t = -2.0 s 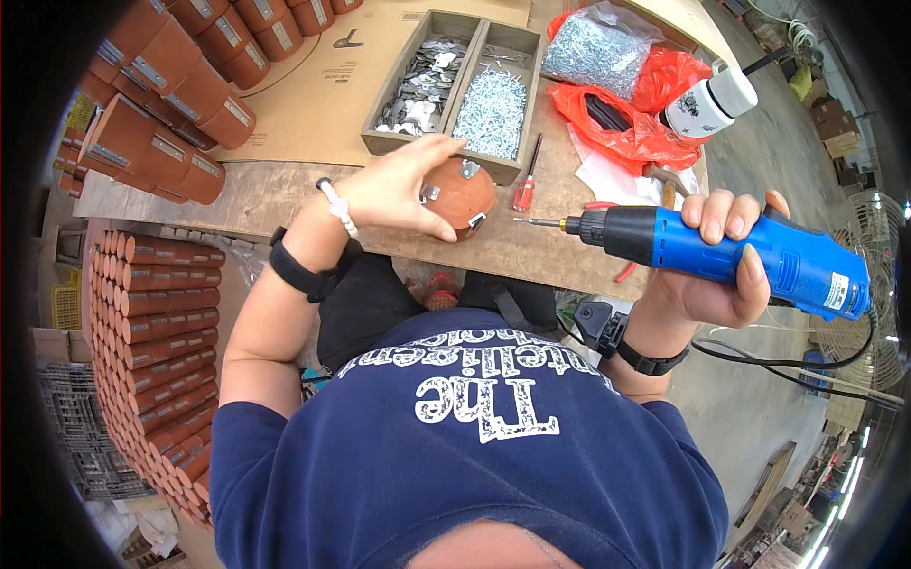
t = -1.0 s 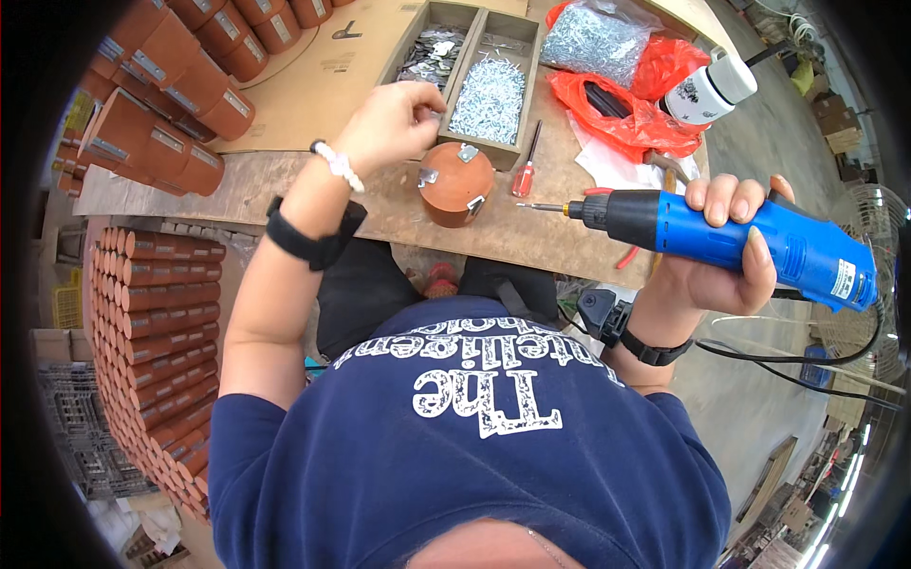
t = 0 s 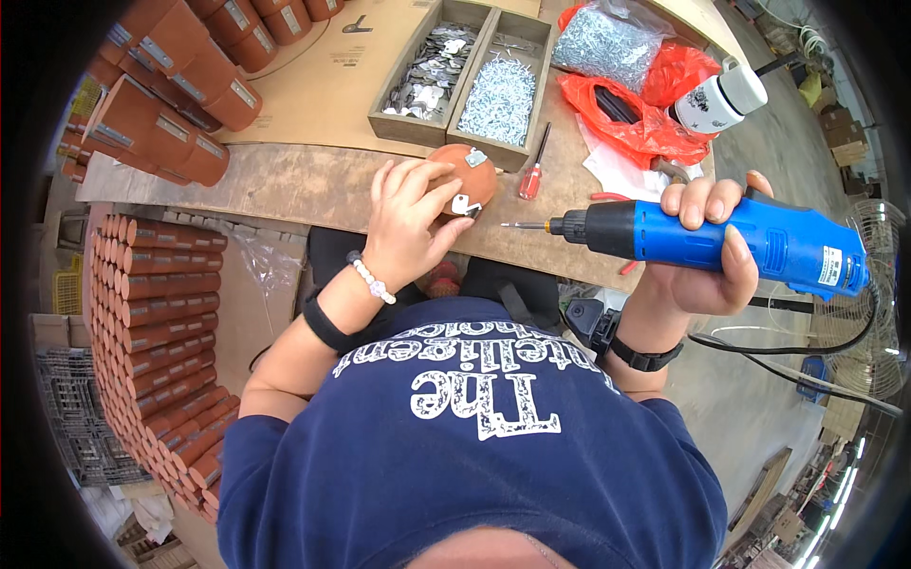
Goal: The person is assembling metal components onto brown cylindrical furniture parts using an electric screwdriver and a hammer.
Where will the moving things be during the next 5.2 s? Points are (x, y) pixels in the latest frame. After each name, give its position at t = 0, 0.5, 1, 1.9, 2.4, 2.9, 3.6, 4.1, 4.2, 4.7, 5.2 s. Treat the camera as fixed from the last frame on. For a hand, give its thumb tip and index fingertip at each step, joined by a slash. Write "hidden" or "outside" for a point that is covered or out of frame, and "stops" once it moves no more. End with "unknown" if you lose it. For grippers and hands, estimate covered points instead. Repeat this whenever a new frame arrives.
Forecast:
blue electric screwdriver: (702, 236) (703, 237) (677, 202) (635, 140) (619, 90) (589, 65) (603, 78) (603, 83) (607, 86) (613, 88) (643, 136)
small silver screw: (508, 225) (511, 228) (474, 212) hidden hidden hidden hidden hidden hidden hidden hidden
left hand: (458, 221)/(458, 185) (446, 223)/(454, 195) (462, 218)/(458, 195) (461, 216)/(456, 194) (462, 216)/(457, 193) (460, 216)/(457, 193) (461, 216)/(454, 197) (460, 216)/(455, 193) (460, 216)/(455, 193) (455, 215)/(455, 193) (444, 204)/(422, 149)
right hand: (739, 252)/(762, 165) (740, 257)/(757, 166) (676, 196)/(707, 120) (534, 153)/(575, 66) (491, 134)/(527, 57) (473, 127)/(496, 56) (486, 124)/(517, 60) (489, 131)/(514, 60) (488, 137)/(513, 62) (490, 138)/(512, 61) (549, 152)/(581, 70)

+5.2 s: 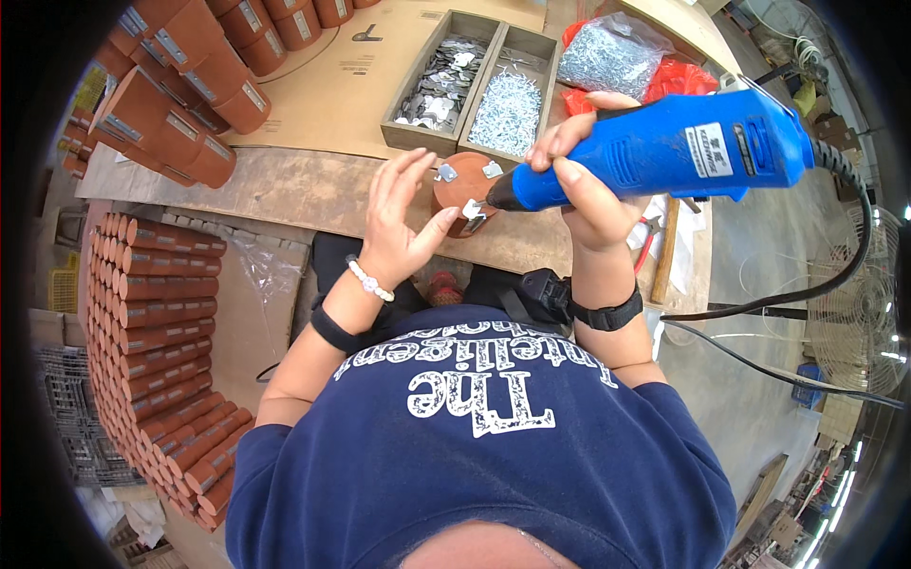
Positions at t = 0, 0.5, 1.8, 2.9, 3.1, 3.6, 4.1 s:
blue electric screwdriver: (652, 152) (693, 192) (720, 218) (643, 157) (604, 141) (567, 156) (567, 156)
left hand: (454, 213)/(435, 159) (477, 242)/(425, 169) (489, 227)/(480, 157) (486, 226)/(480, 174) (484, 229)/(474, 171) (477, 230)/(415, 156) (489, 232)/(429, 150)
right hand: (564, 165)/(593, 89) (663, 183)/(702, 125) (680, 208)/(707, 159) (616, 139)/(634, 140) (580, 133)/(600, 131) (603, 218)/(604, 210) (666, 254)/(670, 260)

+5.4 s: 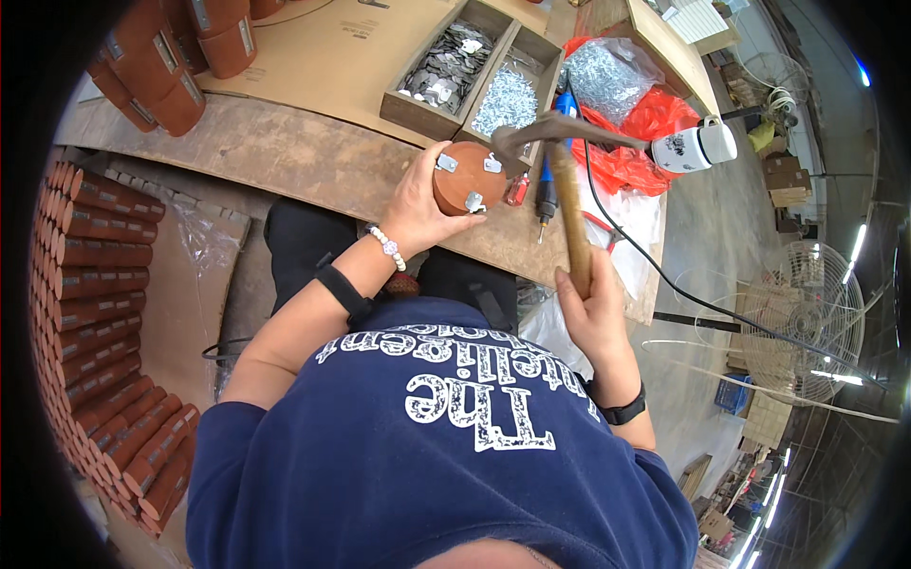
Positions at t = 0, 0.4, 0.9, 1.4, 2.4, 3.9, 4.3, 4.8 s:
wooden-handled hammer: (567, 192) (554, 195) (573, 180) (571, 172) (626, 338) (630, 266) stops
left hand: (478, 217)/(446, 142) (477, 217)/(447, 142) (480, 217)/(447, 142) (478, 218)/(445, 143) (493, 201)/(490, 151) (430, 168)/(423, 155) (452, 219)/(446, 155) (455, 224)/(436, 152)
right hand: (561, 274)/(578, 258) (551, 272)/(561, 256) (558, 273)/(573, 259) (557, 267)/(571, 249) (602, 378)/(610, 369) (559, 229)/(562, 215) (477, 193)/(491, 156) (447, 212)/(491, 153)

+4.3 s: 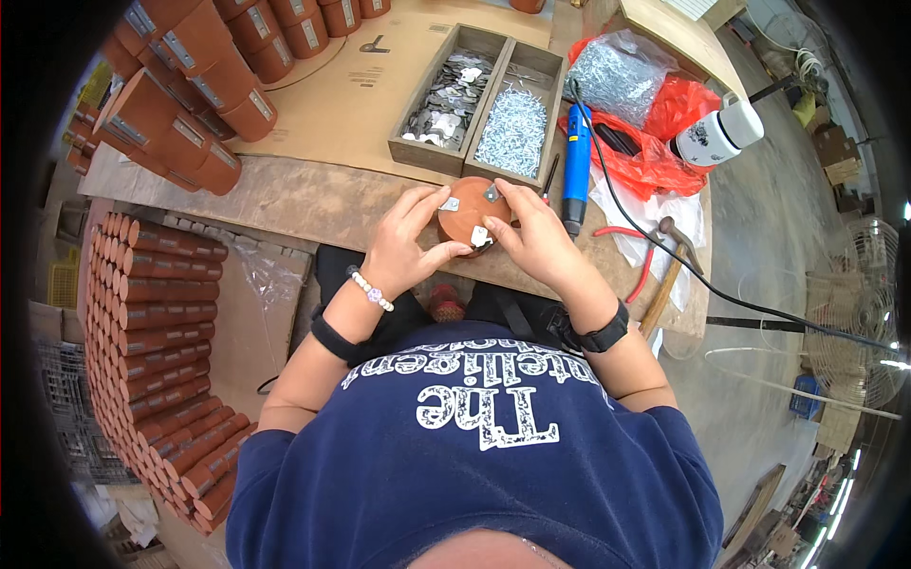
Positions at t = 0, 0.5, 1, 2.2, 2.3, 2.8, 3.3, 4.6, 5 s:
brown cylinder with metal brackets: (473, 215) (472, 214) (475, 215) (435, 29) (437, 1) outside outside outside outside
left hand: (466, 251)/(451, 191) (472, 254)/(442, 189) (469, 245)/(446, 192) (439, 67)/(406, 24) (441, 27)/outside (455, 10)/outside (498, 7)/outside unknown
right hand: (490, 223)/(501, 183) (463, 244)/(501, 180) (478, 249)/(504, 188) (516, 253)/(526, 239) (509, 255)/(521, 236) (503, 269)/(520, 246) (509, 267)/(520, 248) (520, 234)/(538, 227) (513, 234)/(530, 226)

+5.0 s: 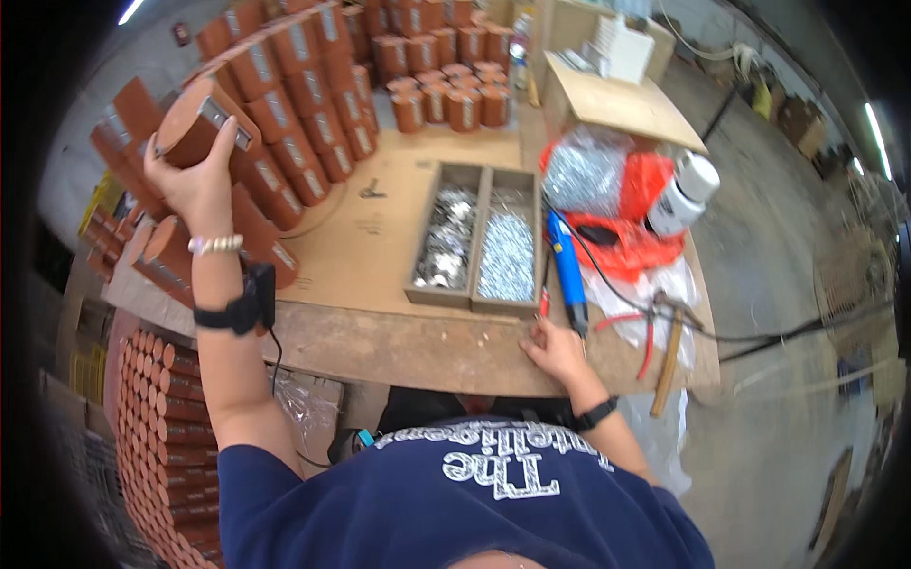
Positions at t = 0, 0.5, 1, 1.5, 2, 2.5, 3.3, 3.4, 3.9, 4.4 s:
blue electric screwdriver: (567, 270) (566, 262) (587, 261) (716, 308) (722, 351) (697, 331) (667, 338) (665, 339) (668, 343) (693, 354)
brown cylinder with metal brackets: (205, 128) (493, 337) (497, 348) stops
small silver screw: hidden hidden hidden hidden hidden (515, 293) (503, 335) (506, 339) (506, 353) (529, 354)
left hand: (231, 120)/(160, 135) (499, 372)/(472, 299) (477, 324)/(459, 262) (504, 273)/(504, 263) (506, 265)/(503, 258) (509, 295)/(511, 291) (496, 334)/(507, 333) (500, 337)/(508, 339) (512, 322)/(522, 325) (452, 264)/(450, 256)
right hand: (524, 344)/(537, 334) (567, 305)/(587, 287) (580, 286)/(601, 255) (674, 328)/(699, 254) (707, 350)/(741, 279) (719, 331)/(746, 267) (669, 348)/(703, 266) (666, 349)/(701, 266) (668, 358)/(704, 270) (695, 360)/(735, 283)

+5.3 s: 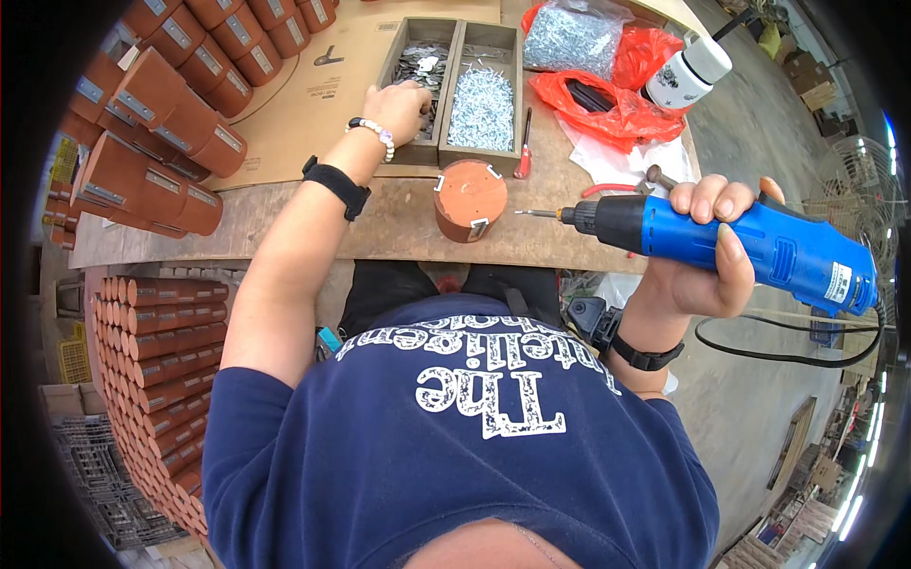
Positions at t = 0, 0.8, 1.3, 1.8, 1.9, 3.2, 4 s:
blue electric screwdriver: (723, 239) (714, 227) (695, 221) (673, 200) (666, 195) (628, 138) (622, 110)
small silver screw: (521, 212) (516, 205) (496, 216) (467, 215) (462, 214) hidden hidden
left hand: (419, 118)/(422, 110) (477, 231)/(480, 209) (457, 233)/(458, 207) (459, 232)/(460, 211) stops
right hand: (732, 245)/(777, 176) (728, 232)/(769, 162) (692, 226)/(732, 148) (638, 205)/(681, 117) (620, 197)/(667, 109) (496, 171)/(544, 81) (485, 164)/(520, 85)

